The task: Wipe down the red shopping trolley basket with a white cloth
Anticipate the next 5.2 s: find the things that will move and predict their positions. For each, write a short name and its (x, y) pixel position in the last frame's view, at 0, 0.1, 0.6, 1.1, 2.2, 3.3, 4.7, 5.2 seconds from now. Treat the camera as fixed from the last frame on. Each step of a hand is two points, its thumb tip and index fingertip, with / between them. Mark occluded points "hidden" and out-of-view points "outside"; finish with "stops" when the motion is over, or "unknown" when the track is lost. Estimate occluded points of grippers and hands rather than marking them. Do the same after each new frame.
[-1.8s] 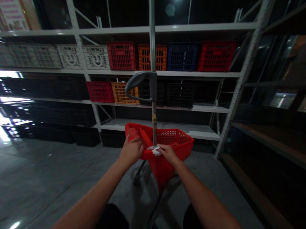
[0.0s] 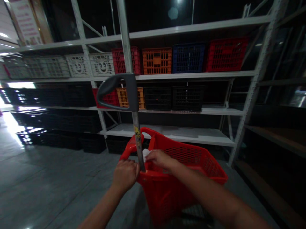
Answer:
red shopping trolley: (172, 176) (173, 176) (173, 177) (174, 178) (173, 176) (177, 169) (170, 165) (169, 163)
white cloth: (146, 155) (147, 156) (145, 164) (148, 157) (151, 141) (159, 170) (178, 171) (211, 174)
left hand: (140, 164)/(136, 170) (139, 165)/(136, 171) (139, 166)/(136, 171) (140, 166)/(137, 172) (141, 166)/(138, 172) (143, 159)/(138, 164) (138, 155)/(134, 158) (138, 152)/(133, 155)
right hand: (150, 161)/(144, 162) (152, 161)/(145, 163) (146, 166)/(143, 165) (147, 160)/(146, 159) (152, 142)/(151, 142) (162, 172)/(159, 172) (178, 173)/(172, 170) (214, 178)/(207, 170)

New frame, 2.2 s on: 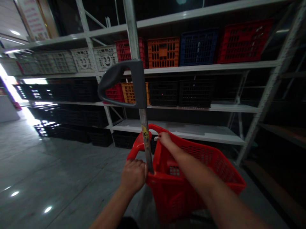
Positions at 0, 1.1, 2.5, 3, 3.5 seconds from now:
red shopping trolley: (181, 176) (185, 168) (176, 163) (176, 162) (180, 160)
white cloth: (157, 138) (165, 169) (185, 170) (220, 175) (175, 166)
left hand: (147, 165)/(144, 171) (149, 158)/(144, 162) (144, 152)/(139, 155) (143, 149)/(139, 153) (147, 149)/(142, 152)
right hand: (157, 139)/(157, 139) (168, 171)/(165, 171) (185, 172)/(179, 169) (224, 179)/(216, 170) (177, 168)/(169, 164)

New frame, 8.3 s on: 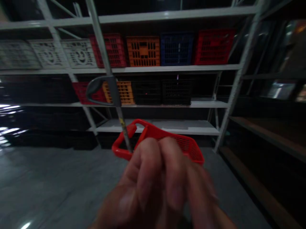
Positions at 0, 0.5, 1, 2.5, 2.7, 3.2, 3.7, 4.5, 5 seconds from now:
red shopping trolley: (163, 136) (163, 136) (163, 136) (162, 155) (161, 151) stops
white cloth: hidden hidden (180, 182) (141, 154) (155, 155) (148, 154) (148, 149) (150, 151) (151, 150)

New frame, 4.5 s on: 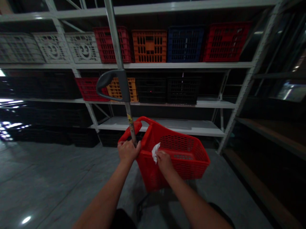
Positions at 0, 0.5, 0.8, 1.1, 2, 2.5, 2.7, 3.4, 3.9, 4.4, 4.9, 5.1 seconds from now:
red shopping trolley: (166, 150) (166, 150) (165, 151) (164, 150) (163, 149) (162, 151) (162, 152) (159, 147) (154, 148) (151, 150) stops
white cloth: (155, 152) (157, 150) (146, 149) (159, 152) (154, 150) (186, 156) (168, 154) (182, 160) (187, 161) (184, 165) (178, 180) (188, 163)
left hand: (140, 142)/(134, 144) (140, 141)/(134, 143) (139, 141)/(134, 143) (138, 140)/(133, 142) (138, 140)/(132, 142) (139, 139)/(132, 141) (137, 139)/(131, 142) (163, 151)/(160, 146) (169, 160)/(166, 164) (165, 164)/(162, 169) (162, 167)/(159, 171) (163, 167)/(160, 172)
right hand: (158, 157)/(154, 156) (156, 156)/(153, 155) (151, 154)/(147, 153) (161, 156)/(158, 156) (157, 156)/(154, 156) (188, 161)/(185, 158) (173, 159)/(169, 157) (186, 165)/(182, 163) (189, 167)/(185, 167) (187, 170)/(183, 168) (183, 181)/(179, 179) (190, 169)/(186, 167)

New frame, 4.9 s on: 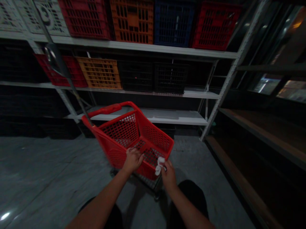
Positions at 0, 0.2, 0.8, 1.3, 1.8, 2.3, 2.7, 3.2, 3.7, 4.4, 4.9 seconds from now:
red shopping trolley: (131, 141) (132, 141) (132, 141) (134, 140) (137, 140) (136, 140) (136, 140) (140, 139) (139, 141) (138, 144) (143, 147)
white cloth: (159, 165) (170, 149) (172, 145) (157, 167) (172, 146) (157, 156) (160, 145) (156, 156) (154, 157) (148, 170) (160, 146)
left hand: (144, 154)/(142, 159) (145, 154)/(143, 159) (144, 155)/(142, 160) (142, 154)/(140, 159) (137, 153)/(135, 157) (154, 160)/(148, 166) (148, 164)/(141, 170) (147, 163)/(140, 168) (142, 166)/(135, 170) (137, 175)/(130, 177) (132, 177)/(126, 180)
right hand: (163, 166)/(160, 164) (171, 155)/(168, 153) (173, 149)/(170, 147) (159, 168)/(157, 167) (174, 149)/(171, 147) (159, 158)/(156, 156) (162, 145)/(159, 144) (158, 157)/(157, 156) (156, 157)/(153, 154) (150, 172)/(147, 170) (162, 146)/(159, 144)

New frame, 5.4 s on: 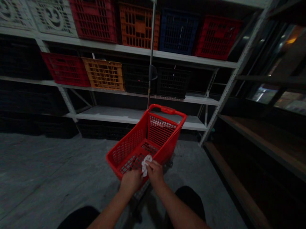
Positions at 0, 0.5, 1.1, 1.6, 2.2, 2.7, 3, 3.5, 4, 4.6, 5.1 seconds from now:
red shopping trolley: (146, 148) (148, 148) (146, 150) (141, 153) (137, 150) (138, 150) (139, 149) (139, 151) (137, 150) stops
white cloth: (146, 164) (163, 148) (160, 148) (167, 141) (149, 149) (185, 131) (175, 142) (182, 144) (183, 141) (180, 122) (182, 128)
left hand: (143, 174)/(141, 174) (145, 173)/(139, 177) (138, 175)/(132, 178) (122, 179)/(114, 184) (147, 156)/(144, 156) (143, 155)/(138, 156) (143, 155)/(138, 157) (141, 157)/(137, 158) (145, 151)/(139, 155) (156, 149)/(152, 150) (154, 150)/(150, 152)
right hand: (148, 166)/(144, 161) (163, 149)/(161, 146) (161, 150)/(158, 146) (168, 142)/(165, 140) (150, 152)/(147, 148) (189, 134)/(187, 129) (179, 146)/(177, 143) (183, 148)/(182, 145) (185, 147)/(186, 149) (183, 121)/(180, 120) (185, 129)/(183, 128)

